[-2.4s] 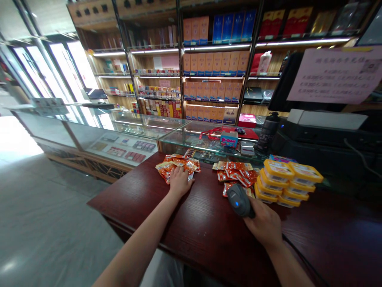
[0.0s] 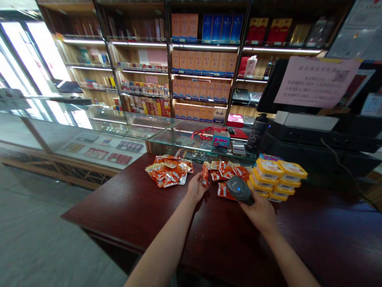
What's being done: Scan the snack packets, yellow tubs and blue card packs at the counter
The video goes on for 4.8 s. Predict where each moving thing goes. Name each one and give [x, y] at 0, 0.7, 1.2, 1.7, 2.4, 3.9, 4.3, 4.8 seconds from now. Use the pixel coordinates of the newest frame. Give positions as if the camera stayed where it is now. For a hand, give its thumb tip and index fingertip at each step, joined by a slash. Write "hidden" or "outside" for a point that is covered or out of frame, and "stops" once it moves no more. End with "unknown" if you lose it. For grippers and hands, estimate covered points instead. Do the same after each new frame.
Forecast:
gray handheld barcode scanner: [239, 190] [232, 184] [229, 183] [236, 195] [235, 200] [233, 198] [234, 196] [224, 192]
orange snack packet: hidden hidden hidden hidden hidden [208, 159] [206, 171] [204, 172]
right hand: [241, 198]/[243, 195] [226, 193]/[230, 198] [222, 191]/[226, 195] [243, 202]/[243, 191] [241, 207]/[241, 197] [240, 207]/[238, 196] [239, 206]/[237, 193] [223, 204]/[223, 192]

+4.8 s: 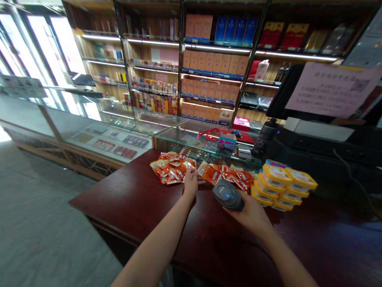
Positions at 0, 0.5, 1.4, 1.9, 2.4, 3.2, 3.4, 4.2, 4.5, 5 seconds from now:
gray handheld barcode scanner: [228, 195] [232, 197] [236, 205] [235, 205] [234, 205] [234, 196] [229, 196] [238, 200] [239, 203] [235, 205]
orange snack packet: [208, 172] [209, 173] [188, 156] [189, 155] hidden hidden hidden hidden hidden hidden
orange snack packet: hidden hidden [219, 167] [219, 167] [215, 168] [208, 171] [208, 171] [207, 173] [200, 166] [176, 159]
left hand: [199, 170]/[196, 172] [200, 170]/[196, 173] [182, 155]/[184, 155] [203, 168]/[202, 166] unknown
right hand: [226, 206]/[226, 194] [234, 207]/[233, 198] [243, 213]/[239, 203] [241, 212]/[238, 205] [239, 212]/[238, 202] [232, 207]/[231, 195] [228, 206]/[226, 194] [242, 208]/[241, 200] [243, 211]/[241, 202] [242, 213]/[239, 204]

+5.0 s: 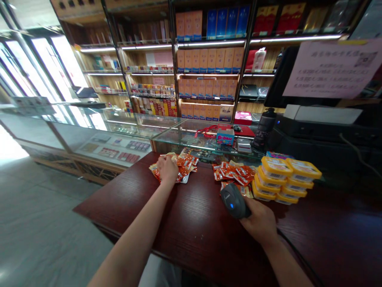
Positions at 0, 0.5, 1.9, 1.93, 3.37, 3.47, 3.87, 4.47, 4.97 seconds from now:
gray handheld barcode scanner: [235, 202] [233, 201] [244, 195] [245, 196] [233, 188] [233, 188] [239, 195] [239, 200] [239, 199]
orange snack packet: hidden hidden [238, 164] [238, 164] [206, 171] [206, 172] [206, 172] [185, 157] hidden
left hand: [175, 161]/[174, 159] [194, 173]/[193, 168] [246, 173]/[240, 161] [246, 173]/[240, 162] [210, 178]/[203, 181] [210, 178]/[203, 180] [207, 177]/[203, 178] [182, 158]/[179, 155] [195, 168]/[191, 165]
right hand: [242, 210]/[239, 201] [241, 211]/[238, 201] [249, 201]/[248, 194] [249, 201]/[249, 194] unknown

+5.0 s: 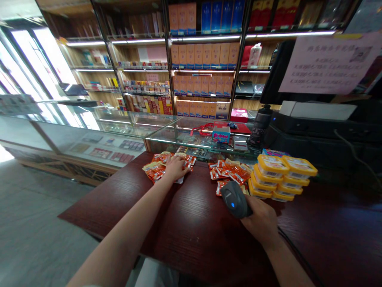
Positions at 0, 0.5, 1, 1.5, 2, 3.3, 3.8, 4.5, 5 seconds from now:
gray handheld barcode scanner: [235, 199] [236, 199] [242, 197] [243, 198] [242, 198] [227, 190] [234, 191] [235, 202] [234, 202]
orange snack packet: hidden hidden [225, 161] [228, 163] [214, 165] [202, 169] [202, 168] [174, 158] [173, 159]
left hand: [191, 168]/[187, 165] [210, 168]/[211, 165] [243, 177]/[235, 169] [243, 177]/[237, 168] [214, 165]/[209, 166] [208, 176]/[201, 167] [207, 176]/[201, 170] [171, 156]/[168, 154] [171, 161]/[172, 160]
right hand: [241, 207]/[239, 199] [242, 207]/[239, 197] [247, 202]/[246, 194] [247, 202]/[246, 195] [246, 203]/[244, 199] [221, 201]/[221, 193] [232, 202]/[235, 196] [242, 209]/[239, 202] [241, 209]/[237, 201]

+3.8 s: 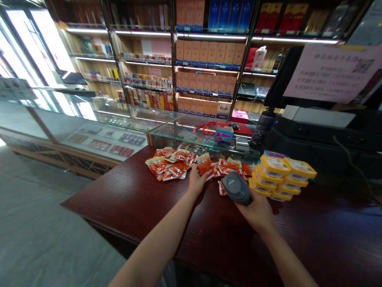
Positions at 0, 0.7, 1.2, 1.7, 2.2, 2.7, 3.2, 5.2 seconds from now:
gray handheld barcode scanner: [236, 188] [237, 198] [235, 198] [242, 194] [245, 192] [240, 194] [230, 182] [244, 196]
orange snack packet: [205, 165] [177, 154] [176, 155] hidden hidden hidden hidden hidden
orange snack packet: hidden hidden hidden hidden [230, 162] [207, 163] [207, 165] [162, 167]
left hand: [210, 172]/[204, 167] [174, 152]/[171, 149] [174, 157]/[175, 155] [225, 170]/[225, 166] [234, 169]/[228, 165] [213, 171]/[209, 165] [213, 173]/[209, 166] [171, 173]/[166, 171]
right hand: [235, 198]/[237, 193] [243, 205]/[241, 198] [242, 205]/[239, 198] [247, 201]/[246, 195] [249, 199]/[248, 194] [243, 202]/[242, 195] [224, 192]/[226, 186] [248, 203]/[248, 199]

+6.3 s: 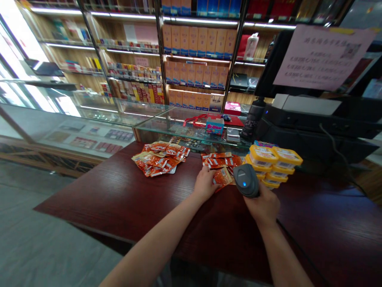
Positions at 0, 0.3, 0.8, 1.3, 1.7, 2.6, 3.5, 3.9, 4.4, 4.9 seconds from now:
gray handheld barcode scanner: [247, 180] [244, 182] [227, 191] [227, 193] [228, 191] [227, 193] [227, 189] [227, 189] [230, 187] [232, 187]
orange snack packet: [222, 177] [207, 162] [203, 165] [202, 165] [197, 155] hidden hidden hidden hidden hidden
orange snack packet: hidden hidden hidden hidden hidden [208, 159] [221, 154] [212, 154] [195, 153] [199, 160]
left hand: [220, 186]/[218, 174] [210, 171]/[207, 164] [206, 172]/[203, 163] [206, 172]/[203, 163] [199, 163]/[196, 160] unknown
right hand: [246, 187]/[250, 184] [243, 190]/[245, 185] [229, 203]/[226, 190] [230, 204]/[226, 193] [235, 198]/[234, 193] [232, 200]/[230, 193] [234, 197]/[231, 191] [234, 196]/[231, 190] [236, 195]/[234, 191] [235, 196]/[234, 187]

